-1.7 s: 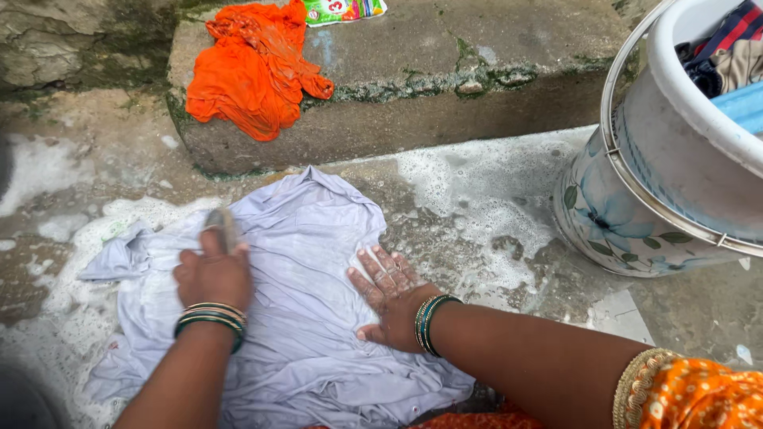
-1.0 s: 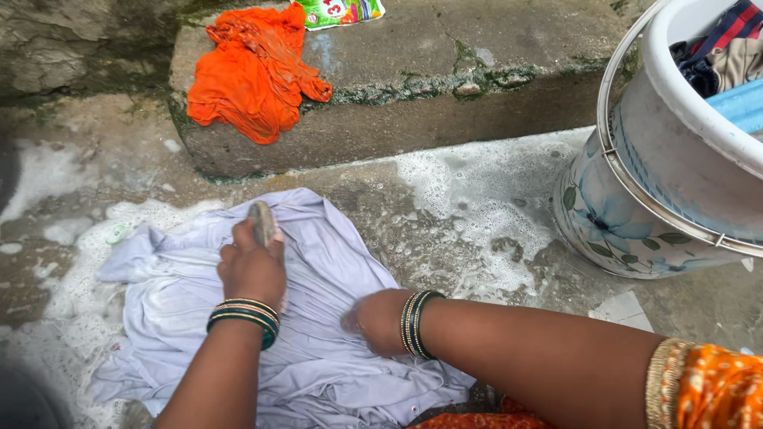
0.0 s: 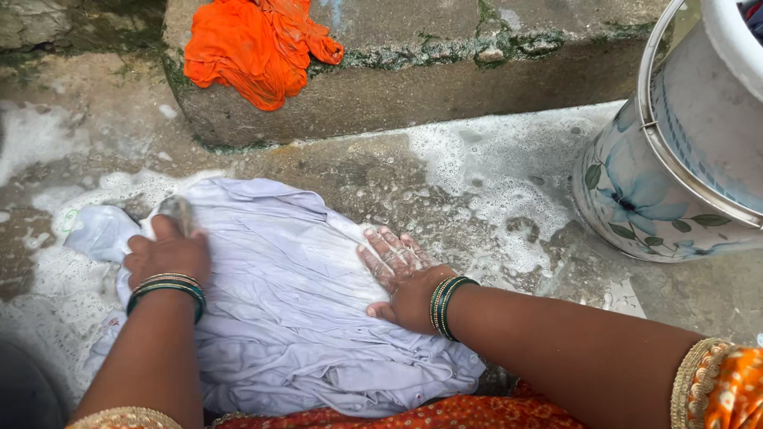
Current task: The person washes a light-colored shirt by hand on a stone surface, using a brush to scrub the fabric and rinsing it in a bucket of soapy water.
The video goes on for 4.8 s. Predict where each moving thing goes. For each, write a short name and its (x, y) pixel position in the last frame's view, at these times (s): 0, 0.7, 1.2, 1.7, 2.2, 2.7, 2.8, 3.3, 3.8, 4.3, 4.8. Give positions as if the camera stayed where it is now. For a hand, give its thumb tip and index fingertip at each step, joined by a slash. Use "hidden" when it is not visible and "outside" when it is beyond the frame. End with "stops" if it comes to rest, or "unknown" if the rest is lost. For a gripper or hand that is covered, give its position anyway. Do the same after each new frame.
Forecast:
pale lavender shirt: (286, 298) (250, 278) (232, 282) (230, 274) (242, 264) (286, 273) (287, 272) (272, 260) (318, 284) (316, 270) (317, 260)
scrub brush with pink bristles: (176, 220) (137, 186) (344, 235) (335, 190) (352, 203) (209, 193) (199, 189) (285, 192) (234, 189) (185, 190) (238, 146)
left hand: (202, 230)/(166, 227) (174, 207)/(135, 195) (348, 280)/(336, 243) (342, 232)/(327, 204) (373, 250)/(367, 222) (241, 212)/(206, 189) (245, 222)/(207, 198) (332, 244)/(310, 205) (242, 203)/(208, 176) (195, 190)/(160, 158) (247, 166)/(230, 134)
right hand: (365, 308)/(357, 246) (343, 289)/(324, 253) (367, 306)/(354, 278) (355, 329)/(342, 262) (358, 323)/(357, 249) (346, 231)/(332, 202) (348, 207)/(330, 197) (398, 322)/(370, 255) (417, 321)/(403, 246) (416, 318)/(401, 240) (412, 310)/(398, 245)

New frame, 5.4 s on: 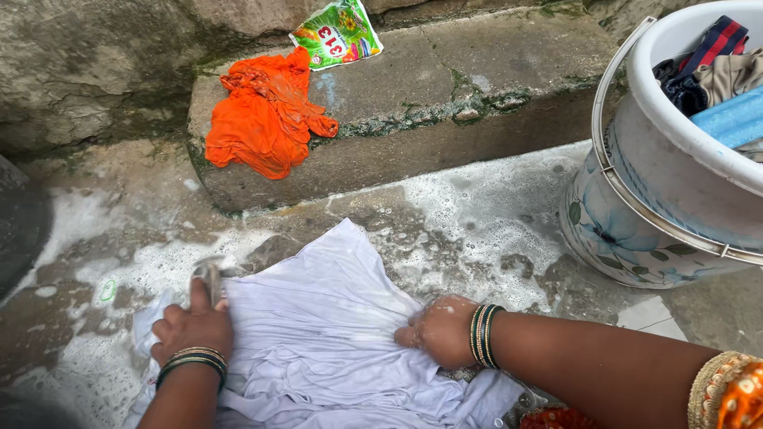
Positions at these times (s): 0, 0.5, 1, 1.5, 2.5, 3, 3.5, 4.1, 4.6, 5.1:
pale lavender shirt: (322, 340) (327, 354) (368, 338) (387, 310) (365, 337) (368, 332) (418, 304) (384, 336) (357, 340) (353, 330)
scrub brush with pink bristles: (209, 286) (361, 246) (361, 246) (361, 246) (361, 246) (361, 246) (403, 226) (325, 344) (261, 297) (246, 301)
left hand: (225, 299)/(197, 277) (355, 314)/(353, 299) (247, 327)/(223, 303) (247, 334)/(248, 301) (156, 288)/(173, 264) (275, 274)/(277, 253) (380, 248)/(377, 221) (337, 347)/(301, 324) (265, 315)/(248, 288) (268, 308)/(240, 273)
right hand: (432, 349)/(402, 339) (436, 313)/(423, 307) (503, 234)/(493, 224) (341, 355)/(329, 309) (440, 239)/(438, 237) (386, 368)/(377, 301) (379, 380)/(371, 292) (405, 286)/(407, 284) (395, 272)/(390, 267) (410, 336)/(397, 264)

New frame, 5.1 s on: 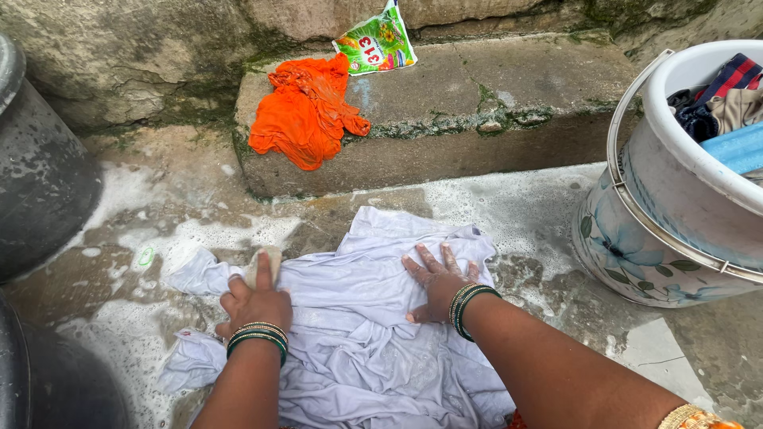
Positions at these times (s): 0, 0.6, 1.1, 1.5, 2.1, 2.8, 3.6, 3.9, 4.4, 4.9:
pale lavender shirt: (358, 316) (361, 324) (340, 323) (349, 316) (372, 316) (356, 324) (362, 318) (381, 319) (364, 328) (363, 333)
scrub brush with pink bristles: (265, 272) (367, 268) (368, 283) (236, 267) (321, 287) (192, 273) (242, 264) (343, 285) (284, 270) (282, 281)
left hand: (278, 288)/(254, 253) (369, 289)/(351, 257) (385, 301)/(365, 268) (253, 279)/(226, 252) (338, 311)/(323, 275) (222, 271)/(189, 252) (265, 281)/(232, 256) (366, 311)/(345, 273) (310, 280)/(283, 257) (304, 300)/(279, 272)
right hand: (412, 326)/(405, 257) (387, 343)/(390, 277) (391, 353)/(389, 281) (359, 318)/(345, 310) (373, 360)/(366, 295) (368, 367)/(359, 301) (347, 321)/(342, 316) (364, 320)/(375, 301) (360, 370)/(364, 302) (356, 377)/(356, 309)

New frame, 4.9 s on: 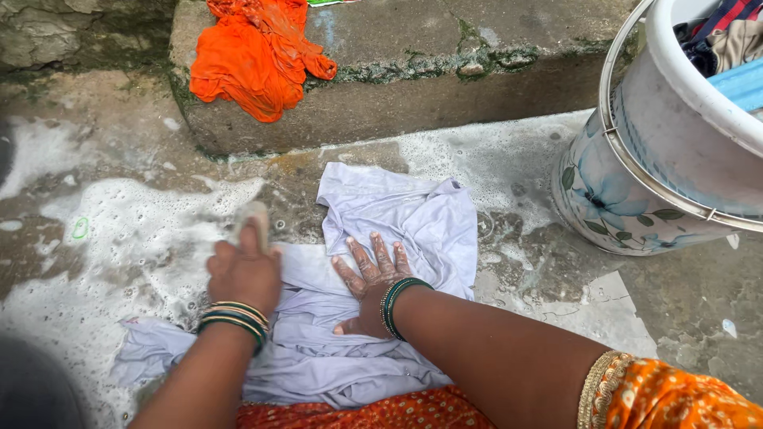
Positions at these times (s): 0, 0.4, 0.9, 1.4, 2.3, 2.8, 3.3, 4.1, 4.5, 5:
pale lavender shirt: (346, 286) (341, 279) (340, 271) (342, 273) (352, 278) (342, 282) (329, 273) (298, 252) (297, 273) (306, 285)
scrub brush with pink bristles: (253, 230) (173, 224) (173, 232) (133, 211) (267, 236) (212, 228) (241, 212) outside (187, 191) (264, 285)
left hand: (279, 252)/(250, 221) (197, 236)/(168, 201) (217, 253)/(203, 247) (190, 211)/(179, 216) (286, 261)/(258, 243) (233, 245)/(207, 238) (247, 238)/(213, 199) outside (222, 218)/(156, 166) (16, 212)/outside
right hand: (339, 332)/(338, 261) (339, 330)/(334, 259) (333, 254)/(334, 246) (366, 233)/(363, 222) (353, 370)/(333, 285) (339, 320)/(337, 269) (362, 286)/(383, 267) (331, 235)/(328, 234) (324, 287)/(311, 235) (310, 341)/(302, 304)

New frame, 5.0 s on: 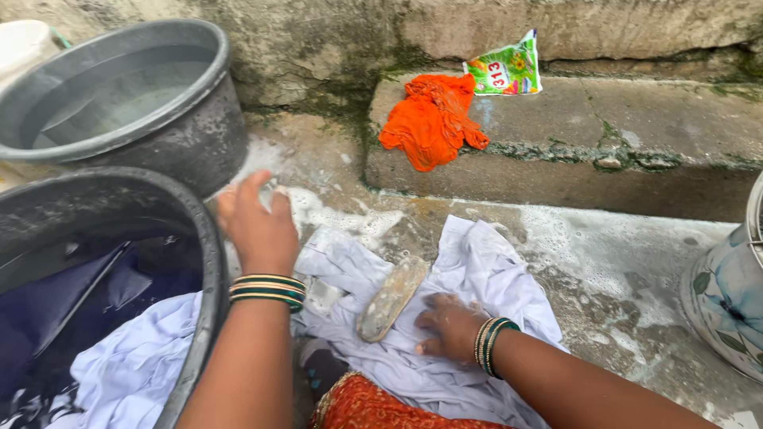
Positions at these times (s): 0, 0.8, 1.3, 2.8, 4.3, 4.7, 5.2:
pale lavender shirt: (429, 304) (451, 307) (451, 307) (434, 293) (456, 303) (468, 311) (468, 313)
scrub brush with pink bristles: (392, 298) hidden hidden (460, 301) (513, 295) (395, 245) (422, 266)
left hand: (281, 206)/(266, 187) (199, 210)/(229, 205) (159, 262)/(175, 261) (407, 286)/(393, 247) (518, 325)/(502, 276) (408, 260)/(384, 238) (435, 282)/(413, 257)
right hand: (419, 352)/(415, 323) (328, 214)/(295, 235) (292, 280)/(314, 268) (443, 358)/(445, 295) (488, 357)/(503, 300) (484, 364)/(497, 288) (491, 367)/(495, 292)

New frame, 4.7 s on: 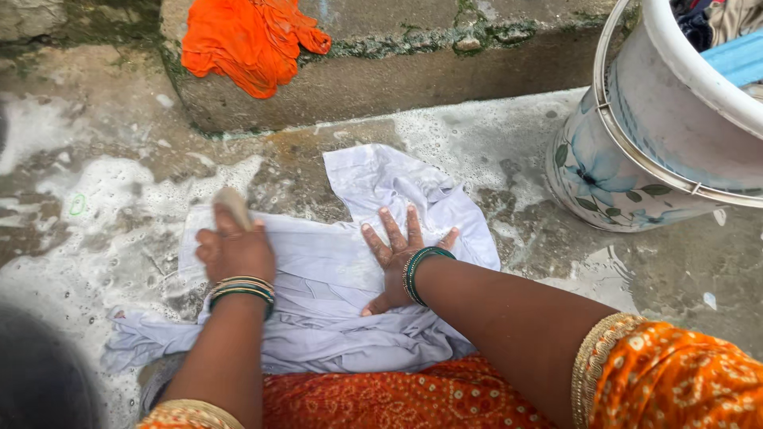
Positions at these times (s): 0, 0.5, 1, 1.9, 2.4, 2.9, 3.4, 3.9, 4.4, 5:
scrub brush with pink bristles: (232, 214) (276, 229) (376, 272) (368, 269) (373, 253) (352, 238) (328, 229) (309, 232) (275, 216) (376, 262)
left hand: (257, 227)/(217, 209) (298, 244)/(263, 221) (391, 306)/(377, 268) (385, 302)/(369, 258) (393, 288)/(383, 243) (366, 260)/(347, 225) (344, 257)/(322, 226) (334, 263)/(311, 230) (298, 239)/(270, 211) (376, 283)/(371, 251)
right hand: (366, 323)/(368, 230) (375, 321)/(367, 234) (381, 326)/(370, 228) stops

